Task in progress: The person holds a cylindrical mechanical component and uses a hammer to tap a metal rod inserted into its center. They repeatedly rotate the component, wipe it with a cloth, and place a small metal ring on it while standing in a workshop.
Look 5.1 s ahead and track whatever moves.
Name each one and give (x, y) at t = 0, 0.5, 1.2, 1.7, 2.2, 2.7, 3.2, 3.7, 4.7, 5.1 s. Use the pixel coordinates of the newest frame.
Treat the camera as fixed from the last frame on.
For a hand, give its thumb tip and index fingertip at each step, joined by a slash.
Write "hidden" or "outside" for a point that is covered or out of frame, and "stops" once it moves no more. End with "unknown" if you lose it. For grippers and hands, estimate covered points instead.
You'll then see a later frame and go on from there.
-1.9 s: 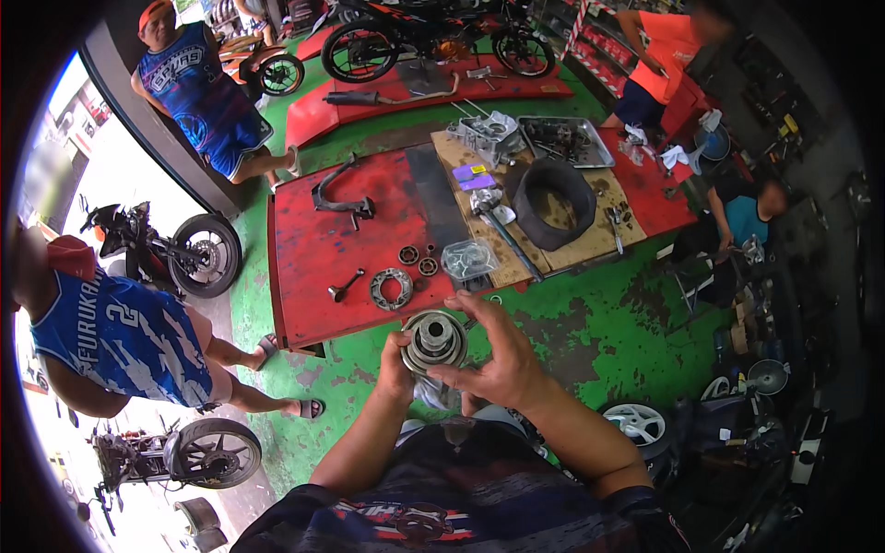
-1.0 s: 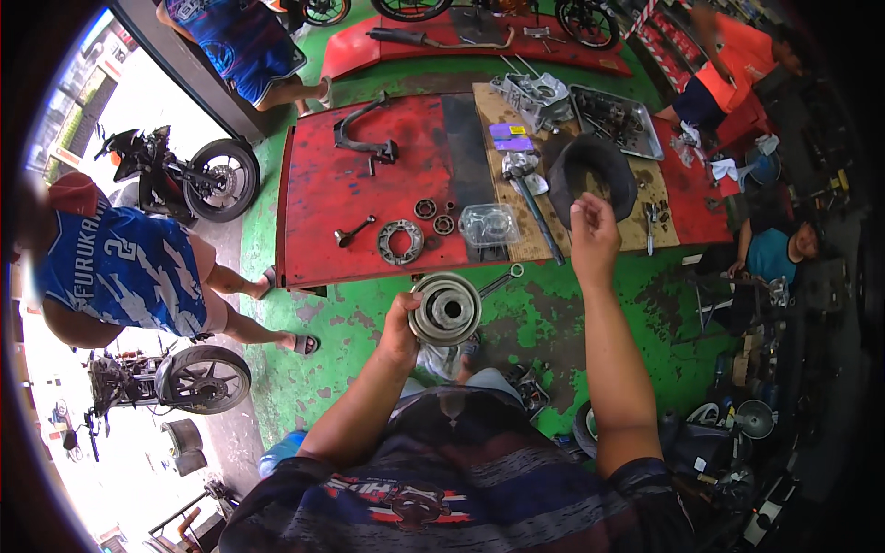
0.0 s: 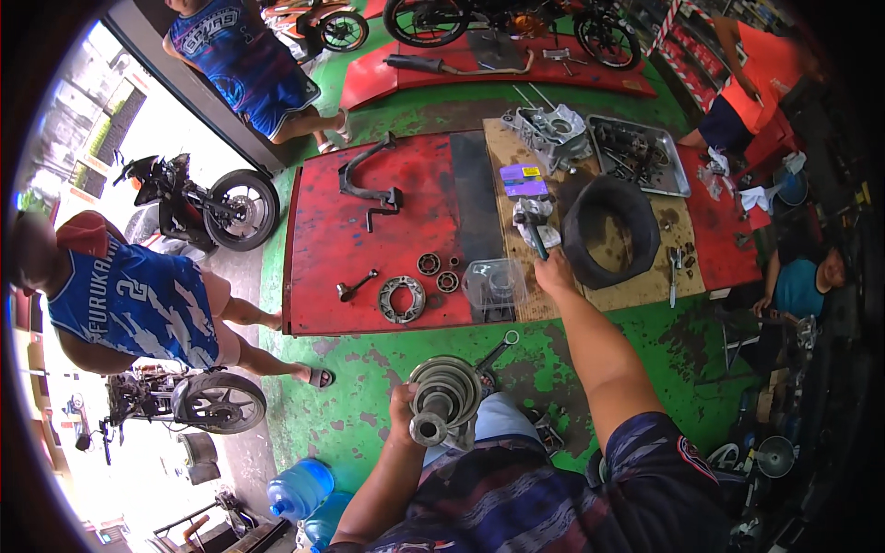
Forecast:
steel crankshaft with connecting rod: (445, 394) (456, 367) (449, 353) (454, 340) (460, 326) (471, 338) (473, 336) (473, 335) (487, 331) (476, 319)
ball-peen hammer with dark green handle: (538, 245) (647, 321) (507, 448) hidden (582, 431) (561, 399) (579, 385) (583, 384) (733, 476) (734, 413)
stained white rag: (458, 438) (453, 419) (442, 403) (449, 391) (457, 377) (465, 386) (467, 387) (468, 385) (477, 380) (475, 368)
short steel tube: (429, 426) (476, 345) (499, 304) (519, 290) (503, 269) (525, 289) (524, 278) (525, 291) (552, 283) (512, 417)
stacked pair of steel ball bearings: (436, 408) (463, 361) (460, 340) (470, 327) (472, 310) (483, 325) (484, 322) (484, 323) (505, 318) (487, 299)
left hand: (407, 390)/(440, 372) (425, 354)/(462, 342) (424, 336)/(459, 330) (433, 323)/(466, 319) (436, 312)/(470, 306) (446, 319)/(484, 312) (448, 320)/(485, 313) (449, 319)/(485, 310) (459, 313)/(487, 309) (450, 303)/(488, 293)
right hand: (542, 259)/(551, 259) (628, 342)/(618, 343) (502, 496)/(513, 491) unknown

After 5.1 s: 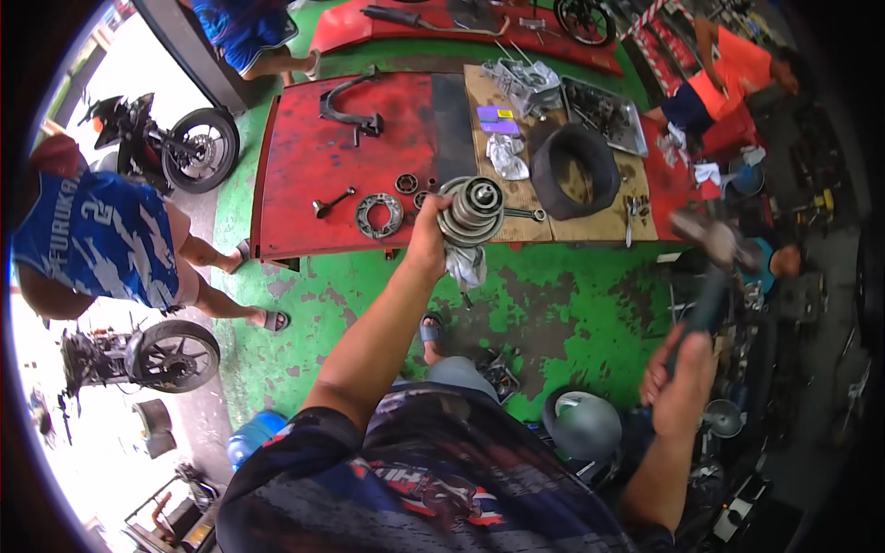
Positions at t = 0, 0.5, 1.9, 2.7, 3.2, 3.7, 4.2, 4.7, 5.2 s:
steel crankshaft with connecting rod: (469, 217) (441, 231) (539, 265) (448, 297) (375, 306) (306, 356) (307, 358) (336, 321) (397, 332)
ball-peen hammer with dark green handle: (707, 304) (530, 221) (522, 221) stops
stained white rag: (466, 265) (446, 292) (475, 344) (398, 374) (346, 373) (325, 404) (327, 406) (322, 357) hidden
stacked pair of steel ball bearings: (480, 199) (424, 199) (611, 197) (573, 189) (584, 209) (490, 184) (472, 161) (485, 169) (485, 169)
left hand: (447, 199)/(479, 196) (409, 204)/(455, 204) (520, 161)/(581, 222) (414, 242)/(476, 278) (340, 279)/(400, 285) (265, 341)/(296, 333) (267, 330)/(296, 332) (319, 288)/(340, 297) (397, 309)/(403, 320)
right hand: (702, 340)/(675, 352) (528, 240)/(533, 234) (612, 235)/(609, 123) (548, 209)/(588, 112) (575, 203)/(579, 187) (478, 187)/(494, 178) (469, 166)/(484, 155) (506, 387)/(513, 389) (461, 371)/(464, 369)

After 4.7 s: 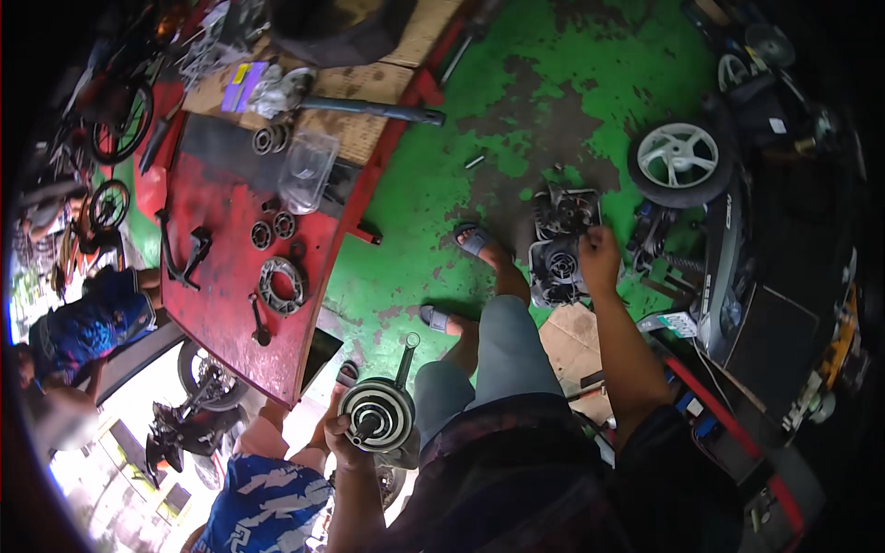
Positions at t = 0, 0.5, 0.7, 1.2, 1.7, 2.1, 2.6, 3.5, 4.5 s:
steel crankshaft with connecting rod: (376, 415) (428, 344) (433, 321) (420, 286) (430, 361) (377, 444) (206, 514) hidden hidden
stained white rag: (402, 452) hidden hidden hidden hidden (427, 469) (333, 534) hidden hidden
short steel tube: (474, 162) (474, 162) (474, 162) (484, 176) (452, 118) (401, 113) (361, 111) hidden hidden
left hand: (333, 419)/(354, 394) (400, 336)/(422, 319) (407, 309)/(427, 298) (408, 274)/(426, 277) (393, 369)/(420, 341) (330, 465)/(345, 428) (182, 521)/(166, 499) unknown
right hand: (580, 236)/(588, 230) (532, 246)/(532, 241) (493, 206)/(492, 202) (482, 184)/(480, 178) (458, 142)/(460, 116) (357, 124)/(364, 110) (372, 105)/(369, 96) unknown

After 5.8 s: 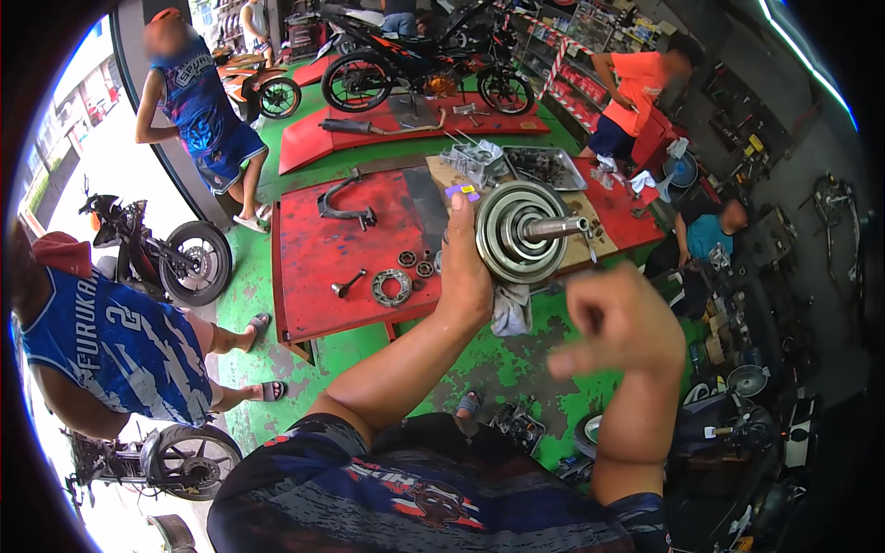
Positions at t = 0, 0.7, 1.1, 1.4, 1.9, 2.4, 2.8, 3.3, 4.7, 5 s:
steel crankshaft with connecting rod: (521, 232) (492, 239) (487, 241) (496, 248) (508, 261) (530, 283) (535, 296) (520, 309) (521, 300) (523, 283)
stained white rag: (512, 308) (493, 312) (493, 313) (500, 316) (499, 324) (488, 337) (452, 327) (511, 272) (506, 263) (517, 282)
left hand: (448, 193)/(510, 194) (421, 204)/(490, 207) (418, 206)/(492, 214) (427, 208)/(494, 212) (442, 219)/(500, 226) (521, 246)/(508, 258) (511, 274)/(493, 250) (513, 317)/(534, 278) (511, 294)/(513, 271) (512, 300)/(523, 272)
right hand: (542, 360)/(590, 318) (524, 381)/(543, 356) (524, 348)/(534, 316) (539, 326)/(549, 293) (528, 330)/(553, 253) (564, 284)/(525, 260) (569, 293)/(534, 272) (536, 298)/(519, 280) (532, 310)/(523, 282) (506, 310)/(530, 268)

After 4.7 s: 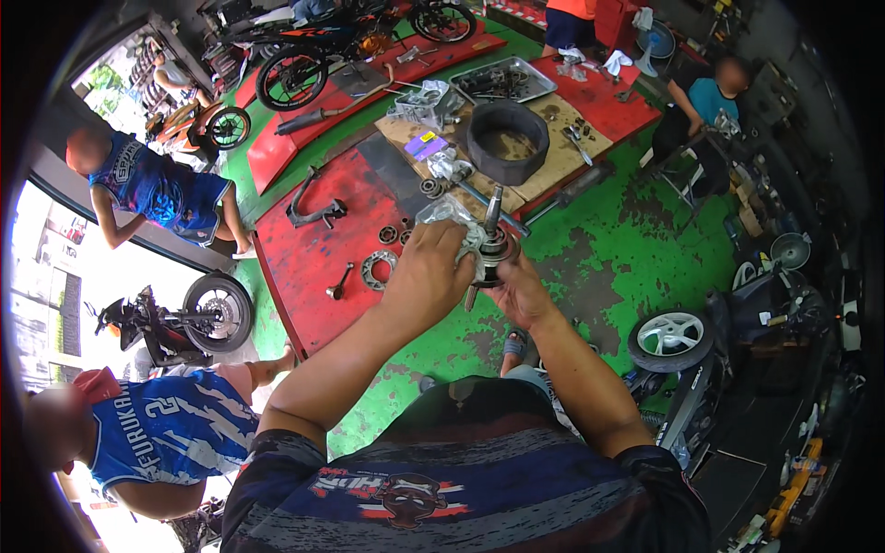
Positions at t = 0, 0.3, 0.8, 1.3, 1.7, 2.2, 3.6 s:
steel crankshaft with connecting rod: (491, 254) (482, 238) (468, 197) (492, 196) (527, 195) (525, 191) (494, 204)
stained white rag: (451, 224) (460, 249) (532, 205) (474, 239) (392, 198) (494, 183) (423, 187)
left hand: (469, 257)/(464, 230) (463, 270)/(462, 235) (522, 237)/(537, 200) (541, 256)/(557, 220) (393, 208)/(381, 177) (480, 225)/(493, 182) (429, 183)/(434, 181)
right hand: (503, 265)/(490, 230) (467, 279)/(488, 215) (451, 244)/(498, 189) (470, 239)/(514, 194) (491, 235)/(548, 176) (524, 218)/(510, 175) (536, 202)/(471, 198)

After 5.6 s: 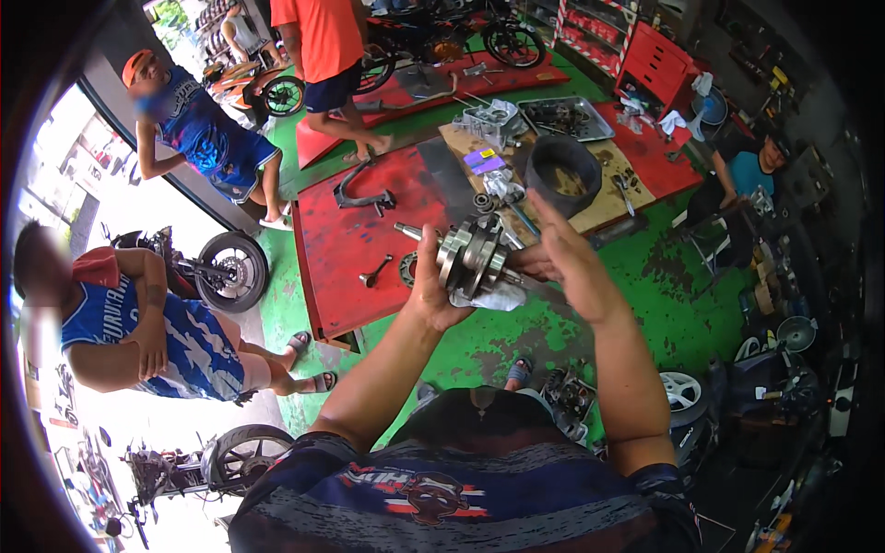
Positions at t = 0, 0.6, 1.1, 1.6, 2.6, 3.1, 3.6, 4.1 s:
steel crankshaft with connecting rod: (472, 259) (450, 232) (445, 230) (448, 249) (449, 250) (474, 283) (452, 250) (415, 280)
stained white rag: (496, 296) (490, 281) (484, 284) (474, 217) (510, 256) (454, 228) (495, 223) (482, 327)
left hand: (418, 222)/(509, 228) (398, 225)/(467, 204) (394, 214)/(468, 197) (404, 233)/(444, 219) (412, 219)/(471, 210) (452, 231)/(512, 230) (401, 229)/(452, 211) (384, 260)/(436, 249)
right hand: (556, 227)/(537, 202) (478, 283)/(498, 242) (487, 303)/(488, 267) (477, 213)/(478, 177) (513, 271)/(507, 256) (499, 240)/(457, 225) (496, 287)/(486, 259) (492, 325)/(482, 314)

